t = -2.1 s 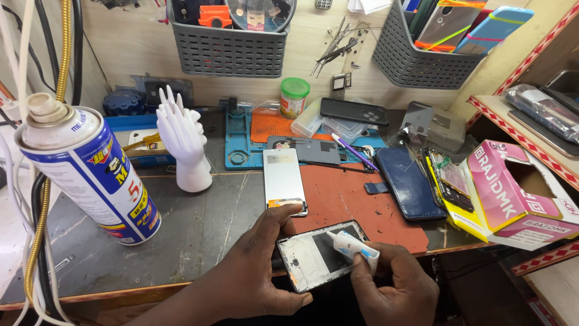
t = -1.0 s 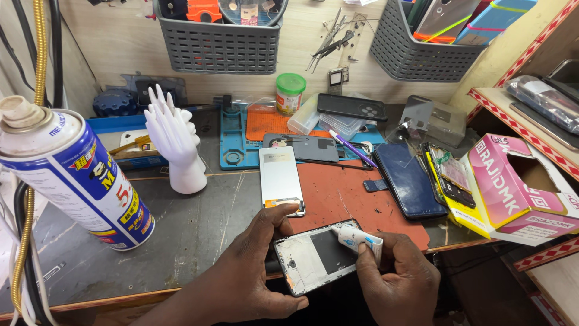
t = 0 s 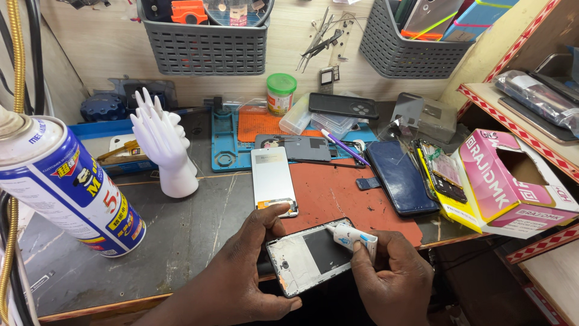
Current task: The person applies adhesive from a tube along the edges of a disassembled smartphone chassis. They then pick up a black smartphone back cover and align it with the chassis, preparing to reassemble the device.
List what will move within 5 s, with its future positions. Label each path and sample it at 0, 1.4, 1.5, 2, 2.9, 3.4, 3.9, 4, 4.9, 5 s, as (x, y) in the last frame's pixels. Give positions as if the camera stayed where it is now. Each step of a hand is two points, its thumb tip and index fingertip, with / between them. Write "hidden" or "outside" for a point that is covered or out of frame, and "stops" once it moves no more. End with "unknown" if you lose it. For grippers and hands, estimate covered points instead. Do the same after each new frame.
white and blue adhesive tube: (354, 240) (356, 238) (358, 238) (365, 236) (372, 233) (375, 232) (377, 232) stops
right hand: (359, 245)/(366, 241) (361, 244)/(368, 240) (363, 243)/(370, 241) (369, 240)/(377, 240) (375, 236)/(384, 235) (378, 233)/(386, 232) (380, 232)/(388, 232) (381, 232)/(388, 233) (382, 235)/(390, 238) (382, 236)/(390, 240)

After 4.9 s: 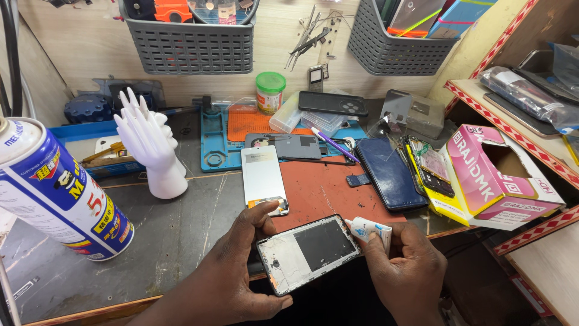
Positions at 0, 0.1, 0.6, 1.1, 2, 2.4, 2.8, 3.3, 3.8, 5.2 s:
disassembled smartphone chassis: (308, 254) (308, 255) (307, 253) (309, 255) (302, 245) stops
white and blue adhesive tube: (369, 231) (369, 231) (372, 233) (369, 230) (297, 242) (294, 240) (342, 230) (331, 241) (302, 244) (283, 238)
left hand: (287, 304)/(275, 202) (286, 305)/(277, 201) (287, 302)/(276, 199) (285, 304)/(275, 204) (271, 289)/(252, 190) (269, 292)/(251, 189) (254, 235)/(243, 191) (254, 229)/(245, 190) (246, 217)/(234, 194) (231, 194)/(236, 193)
right hand: (372, 231)/(379, 233) (372, 232)/(380, 236) (374, 233)/(380, 236) (373, 230)/(381, 230) (304, 250)/(313, 239) (300, 248)/(308, 236) (344, 241)/(354, 228) (335, 252)/(343, 241) (306, 255)/(315, 240) (292, 246)/(298, 233)

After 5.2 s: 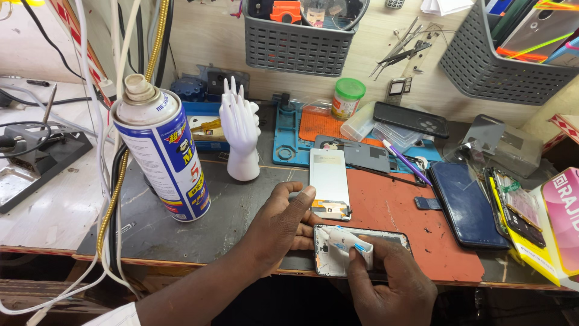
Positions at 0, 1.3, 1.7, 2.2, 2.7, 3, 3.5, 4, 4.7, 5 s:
white and blue adhesive tube: (348, 244) (344, 245) (345, 244) (345, 244) (345, 248) (346, 251) (346, 259) (347, 264) (347, 273) (348, 277)
right hand: (357, 253)/(364, 242) (351, 252)/(358, 245) (353, 251)/(358, 247) (352, 251)/(358, 246) (352, 256)/(358, 248) (353, 259)/(359, 248) (352, 267)/(356, 255) (354, 271)/(358, 261) (353, 281)/(358, 267) (354, 285)/(359, 272)

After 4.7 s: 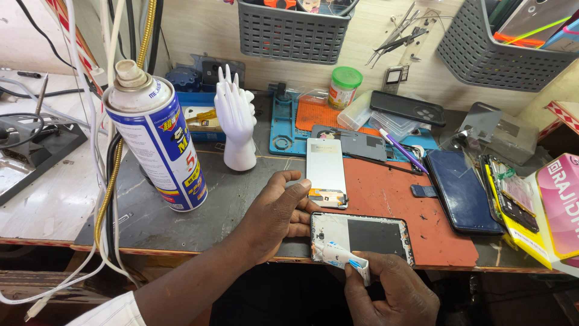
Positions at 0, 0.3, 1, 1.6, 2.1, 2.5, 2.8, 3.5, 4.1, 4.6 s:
disassembled smartphone chassis: (361, 239) (361, 239) (361, 239) (361, 239) (361, 239) (361, 239) (361, 239) (363, 239) (365, 233) (376, 239)
white and blue adhesive tube: (345, 260) (346, 264) (346, 272) (347, 274) (347, 275) (347, 275) (349, 276) (350, 276) (443, 247) (428, 249)
left hand: (304, 181)/(302, 178) (306, 182)/(300, 178) (306, 184)/(305, 177) (306, 184)/(306, 177) (306, 183)/(306, 177) (306, 184)/(305, 177) (306, 184)/(306, 176) (304, 184)/(309, 174) (319, 259)/(324, 170) (326, 265)/(339, 179)
right hand: (351, 268)/(356, 255) (352, 272)/(357, 259) (352, 280)/(356, 270) (354, 283)/(358, 273) (355, 284)/(358, 272) (355, 284)/(359, 272) (357, 285)/(361, 274) (357, 285)/(361, 276) (452, 258)/(470, 245) (440, 262)/(447, 240)

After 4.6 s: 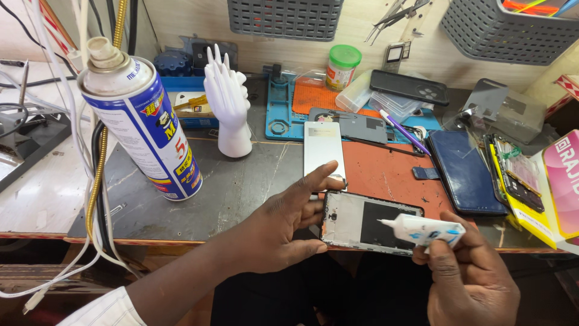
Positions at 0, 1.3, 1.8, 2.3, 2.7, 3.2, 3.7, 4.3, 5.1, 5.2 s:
disassembled smartphone chassis: (372, 223) (384, 235) stops
white and blue adhesive tube: (426, 231) (377, 252) (378, 253) (382, 254) (387, 255) (394, 255) (404, 256) (413, 257) stops
left hand: (321, 251)/(332, 162) (336, 272)/(344, 187) (337, 270)/(344, 187) (334, 270)/(343, 186) (335, 269)/(343, 187) (337, 269)/(343, 186) (335, 267)/(341, 184) (336, 263)/(338, 179) stops
right hand: (438, 244)/(445, 221) (388, 252)/(390, 243) (387, 254)/(390, 243) (390, 252)/(394, 242) (397, 252)/(399, 244) (403, 252)/(408, 246) (413, 252)/(418, 246) (423, 257)/(429, 248) stops

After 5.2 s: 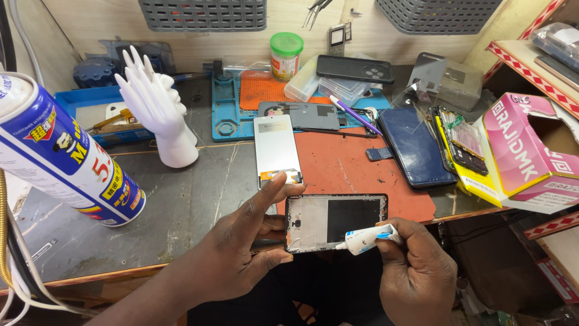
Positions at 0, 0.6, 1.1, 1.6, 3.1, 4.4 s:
white and blue adhesive tube: (369, 238) (376, 236) (387, 235) (395, 236) (416, 236) (416, 235)
right hand: (377, 235)/(383, 227) (385, 234)/(390, 223) (395, 234)/(402, 224) (404, 235)/(410, 225) (426, 236)/(432, 227) (426, 235)/(431, 228)

